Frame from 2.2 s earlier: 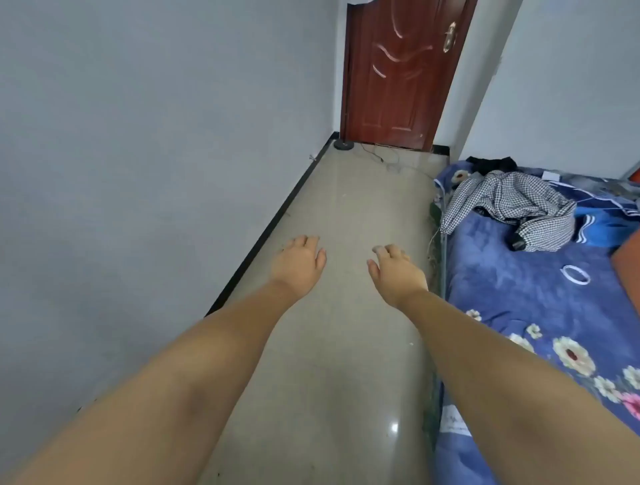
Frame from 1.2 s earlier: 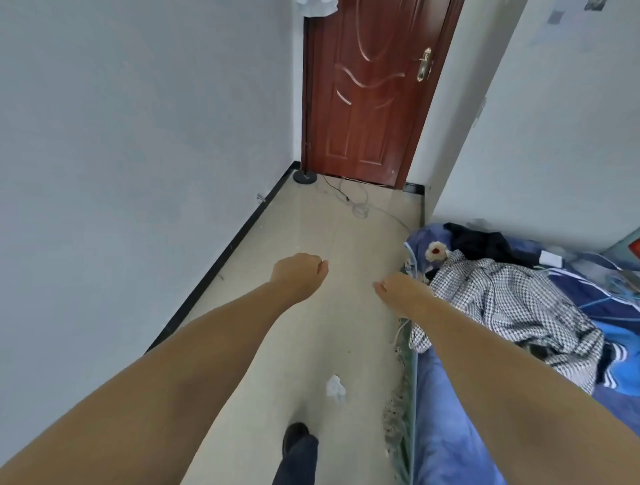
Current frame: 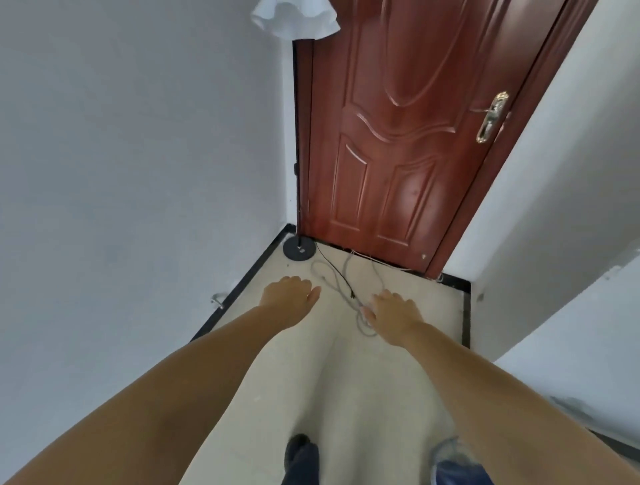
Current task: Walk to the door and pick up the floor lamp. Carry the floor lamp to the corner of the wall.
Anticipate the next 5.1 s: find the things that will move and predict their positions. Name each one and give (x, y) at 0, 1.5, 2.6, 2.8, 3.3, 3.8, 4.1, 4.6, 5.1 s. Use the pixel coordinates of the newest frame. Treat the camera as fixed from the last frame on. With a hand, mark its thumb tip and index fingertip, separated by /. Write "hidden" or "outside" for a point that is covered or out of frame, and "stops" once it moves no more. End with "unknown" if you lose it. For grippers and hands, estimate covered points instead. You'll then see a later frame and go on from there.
black floor lamp with white shade: (297, 140) (297, 140) (297, 158) (296, 157) (290, 164) (277, 122) (260, 103) (193, 157) outside
black lamp power cord with switch and plug: (325, 258) (325, 258) (294, 249) (303, 234) (296, 212) (282, 185) (267, 171) (222, 230) (129, 401)
left hand: (318, 286)/(303, 296) (305, 186)/(297, 191) (299, 175)/(295, 174) (298, 175)/(295, 173) (299, 174)/(296, 175) (287, 138)/(287, 136) (268, 119)/(268, 115) (210, 168)/(219, 168) (71, 337)/(95, 345)
right hand: (364, 305)/(375, 304) (324, 201)/(328, 204) (311, 239)/(312, 244) (316, 223)/(315, 228) (294, 206)/(297, 207) (285, 179)/(291, 174) (274, 166)/(281, 161) (240, 220)/(245, 213) (164, 372)/(169, 364)

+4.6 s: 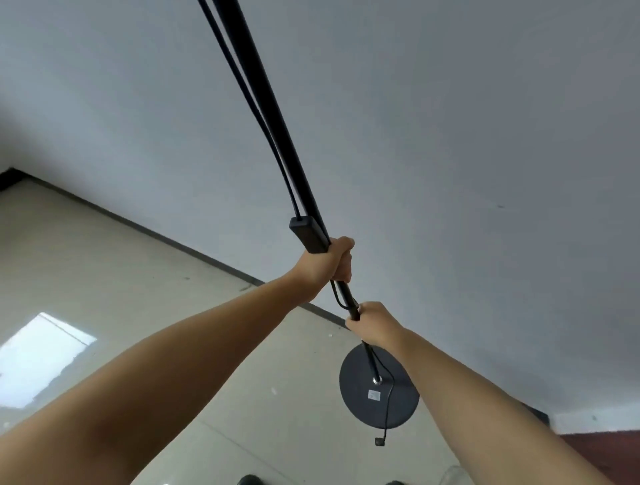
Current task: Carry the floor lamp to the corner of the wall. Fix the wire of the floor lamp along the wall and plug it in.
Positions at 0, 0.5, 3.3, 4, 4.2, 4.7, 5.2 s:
black floor lamp with white shade: (314, 215) outside outside outside outside stops
black lamp power cord with switch and plug: (338, 300) (77, 269) outside outside outside (7, 125) (11, 121)
left hand: (351, 246)/(330, 257) (29, 208)/outside outside outside outside outside outside
right hand: (353, 320)/(358, 325) (119, 288)/(120, 289) outside outside outside outside outside

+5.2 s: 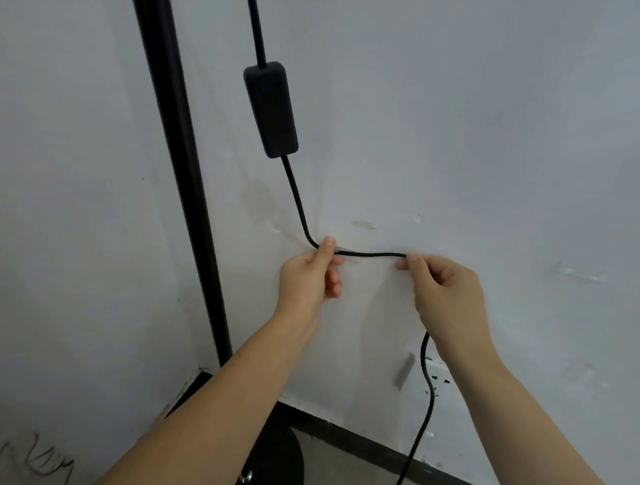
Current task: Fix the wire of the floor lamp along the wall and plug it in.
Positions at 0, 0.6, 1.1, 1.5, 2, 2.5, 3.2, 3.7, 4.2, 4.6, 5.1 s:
black lamp power cord with switch and plug: (365, 254) (439, 326) (483, 291) (494, 278) (478, 260) (480, 260) (472, 254) (473, 245) (476, 230) stops
left hand: (331, 237)/(344, 260) (420, 291)/(431, 316) (450, 272)/(470, 312) (451, 266)/(475, 302) (549, 341)/(561, 339) (580, 343)/(584, 365) (484, 360)/(482, 391) (418, 463)/outside (406, 442)/(398, 465) (412, 438)/(409, 454) (413, 429)/(410, 448)
right hand: (412, 255)/(394, 272) (472, 345)/(474, 377) (607, 269)/(612, 300) (627, 279)/(625, 314) (548, 400)/(532, 432) (594, 385)/(594, 431) (517, 411)/(503, 434) (489, 429)/(483, 442) (456, 447)/(451, 465) (467, 455)/(461, 465) (472, 442)/(468, 455)

